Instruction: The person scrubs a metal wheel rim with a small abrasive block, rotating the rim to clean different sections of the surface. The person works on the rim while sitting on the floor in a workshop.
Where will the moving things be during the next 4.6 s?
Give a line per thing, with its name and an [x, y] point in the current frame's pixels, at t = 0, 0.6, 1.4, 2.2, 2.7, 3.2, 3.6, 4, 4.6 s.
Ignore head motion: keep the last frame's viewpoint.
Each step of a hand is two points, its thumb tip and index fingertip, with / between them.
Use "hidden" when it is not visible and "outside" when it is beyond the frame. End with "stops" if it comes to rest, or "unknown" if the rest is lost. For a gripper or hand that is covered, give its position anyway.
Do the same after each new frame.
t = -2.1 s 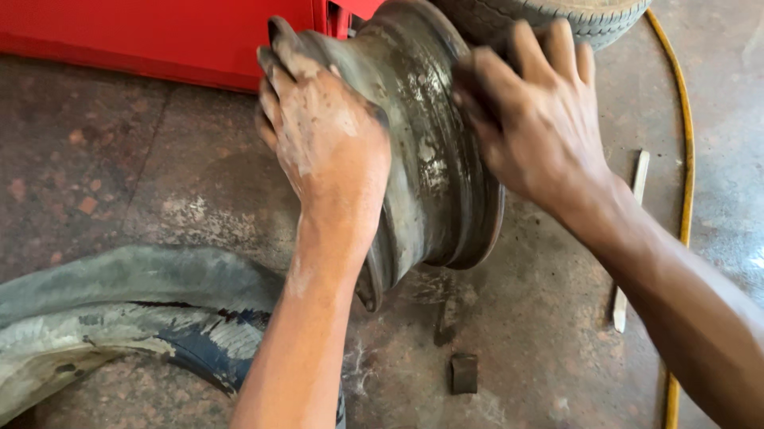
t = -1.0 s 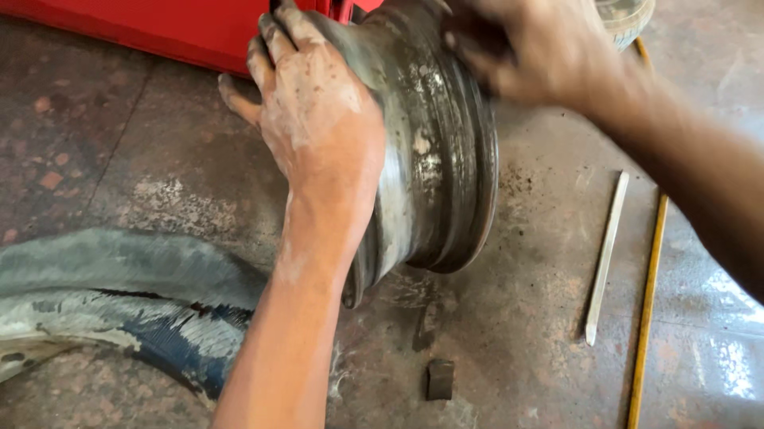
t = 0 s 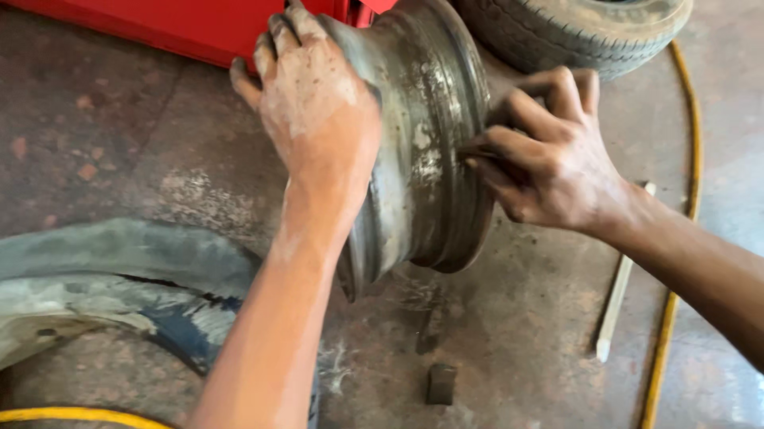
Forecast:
small dark abrasive block: [499, 164] [484, 52] [503, 161] [502, 130] [500, 75] [502, 168] [486, 106] [478, 64] [483, 174]
left hand: [338, 64]/[288, 2] [348, 71]/[288, 7] [335, 67]/[289, 9] [325, 53]/[301, 16] [332, 59]/[282, 1] [329, 57]/[287, 7] [324, 56]/[293, 14] [333, 47]/[315, 19] [326, 41]/[314, 17]
right hand: [479, 139]/[492, 126] [467, 101]/[467, 90] [466, 143]/[473, 135] [471, 127]/[475, 112] [469, 119]/[478, 105] [477, 165]/[471, 144] [464, 77]/[461, 68] [470, 131]/[473, 114] [472, 146]/[475, 125]

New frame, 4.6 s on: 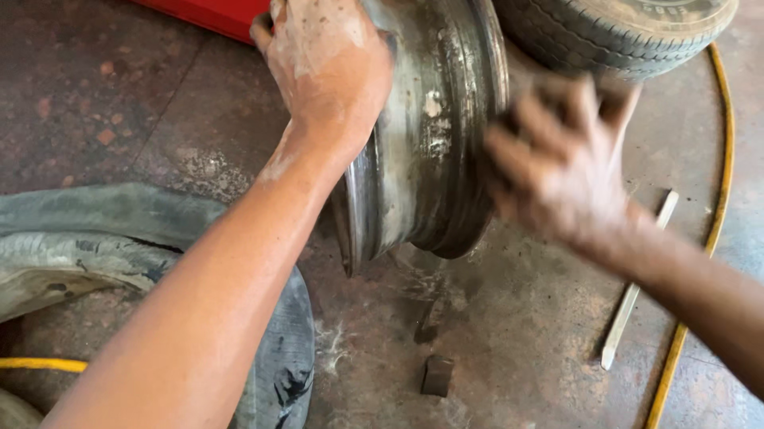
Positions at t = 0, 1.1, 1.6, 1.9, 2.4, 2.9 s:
metal wheel rim: [403, 119] [404, 124] [410, 125] [414, 108] [411, 159] [400, 165]
small dark abrasive block: [497, 161] [502, 147] [490, 10] [498, 4] [501, 8] [502, 110]
left hand: [351, 15]/outside [359, 24]/outside [353, 35]/outside [371, 173]/[326, 121] [354, 68]/[318, 26] [347, 33]/[332, 20]
right hand: [488, 132]/[493, 110] [471, 139]/[484, 127] [466, 32]/[473, 2] [468, 9]/[476, 4] [474, 31]/[478, 20] [478, 92]/[482, 76]

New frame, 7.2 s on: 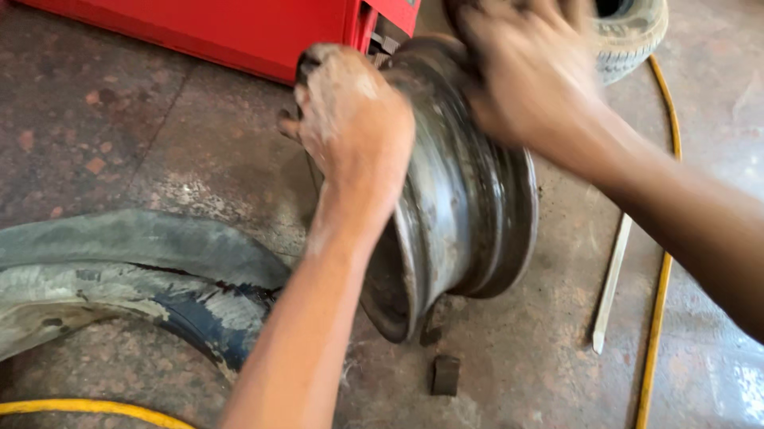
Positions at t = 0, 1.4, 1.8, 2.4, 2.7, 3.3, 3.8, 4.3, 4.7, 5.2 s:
metal wheel rim: [424, 185] [438, 191] [438, 186] [423, 183] [426, 172] [414, 166] [421, 166] [421, 168] [420, 172] [411, 160]
small dark abrasive block: hidden [524, 120] [474, 32] [545, 209] [528, 156] [481, 169] [482, 105] [462, 60] [445, 61] [489, 104]
left hand: [370, 75]/[343, 68] [405, 95]/[343, 70] [414, 90]/[353, 68] [385, 68]/[350, 61] [372, 74]/[341, 49] [370, 74]/[335, 53] [373, 78]/[338, 56] [381, 76]/[338, 55] [384, 88]/[337, 58] [367, 54]/[341, 49]

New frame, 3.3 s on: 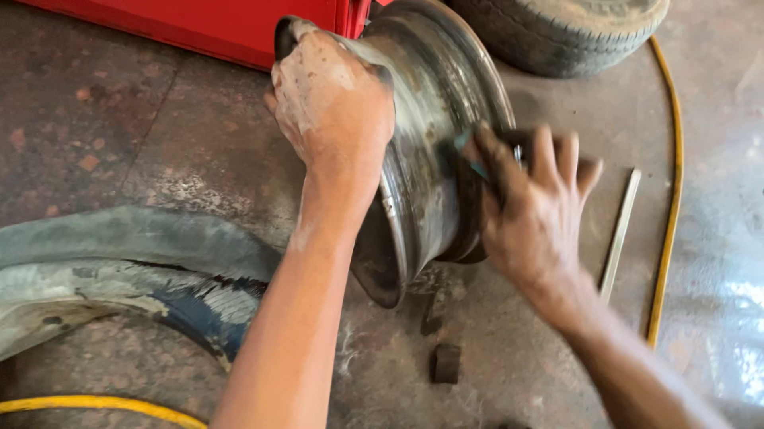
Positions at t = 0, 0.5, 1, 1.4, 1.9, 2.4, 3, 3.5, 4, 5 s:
small dark abrasive block: [475, 153] [474, 86] [451, 39] [434, 41] [481, 85] [490, 134] [476, 98] [476, 95] [453, 64] [475, 130]
left hand: [356, 58]/[318, 36] [359, 61]/[321, 39] [368, 59]/[322, 39] [371, 71]/[321, 41] [352, 36]/[325, 32] [349, 44]/[323, 41] [351, 43]/[322, 42] [351, 53]/[321, 37] [360, 42]/[324, 31] unknown
right hand: [474, 151]/[476, 116] [463, 86]/[466, 71] [464, 71]/[463, 51] [444, 71]/[444, 33] [483, 111]/[473, 88] [492, 133]/[482, 113] [479, 113]/[473, 101] [477, 112]/[477, 98] [486, 100]/[468, 57] [481, 144]/[473, 122]

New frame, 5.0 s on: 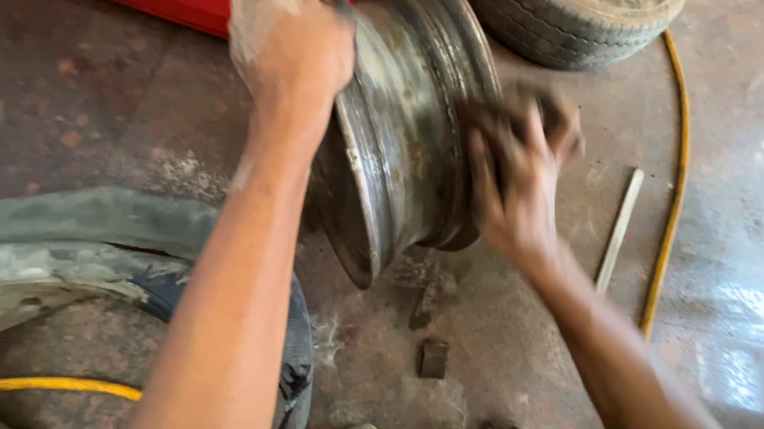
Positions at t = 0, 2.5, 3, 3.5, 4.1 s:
metal wheel rim: hidden [398, 121] [399, 137] [387, 141] [392, 130]
small dark abrasive block: [475, 119] hidden [468, 51] [455, 78] [471, 127]
right hand: [480, 135]/[473, 111] outside [473, 71]/[477, 54] [461, 103]/[458, 83] [455, 135]/[459, 104]

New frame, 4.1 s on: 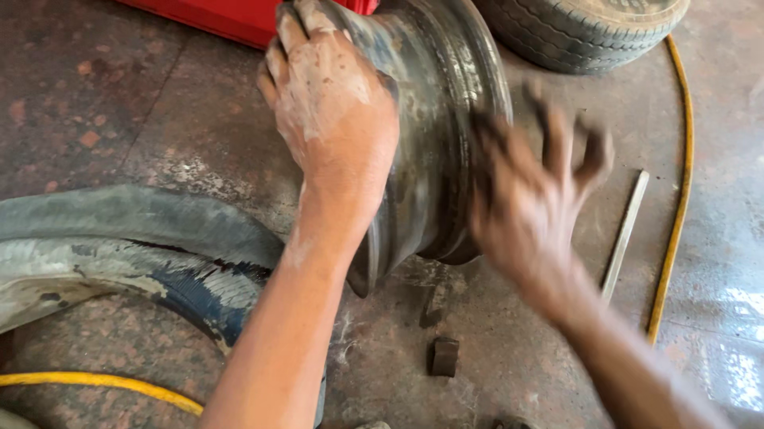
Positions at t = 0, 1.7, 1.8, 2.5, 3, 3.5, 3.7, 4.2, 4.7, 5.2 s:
small dark abrasive block: [483, 137] hidden outside [506, 90] [585, 66] [498, 62] [491, 52] [491, 94] [490, 109] [485, 37]
left hand: [346, 49]/outside [354, 73]/[288, 14] [359, 71]/[286, 12] [349, 73]/[298, 10] [349, 55]/outside [349, 60]/outside [359, 60]/outside [348, 50]/outside [344, 58]/outside [344, 54]/[301, 7]

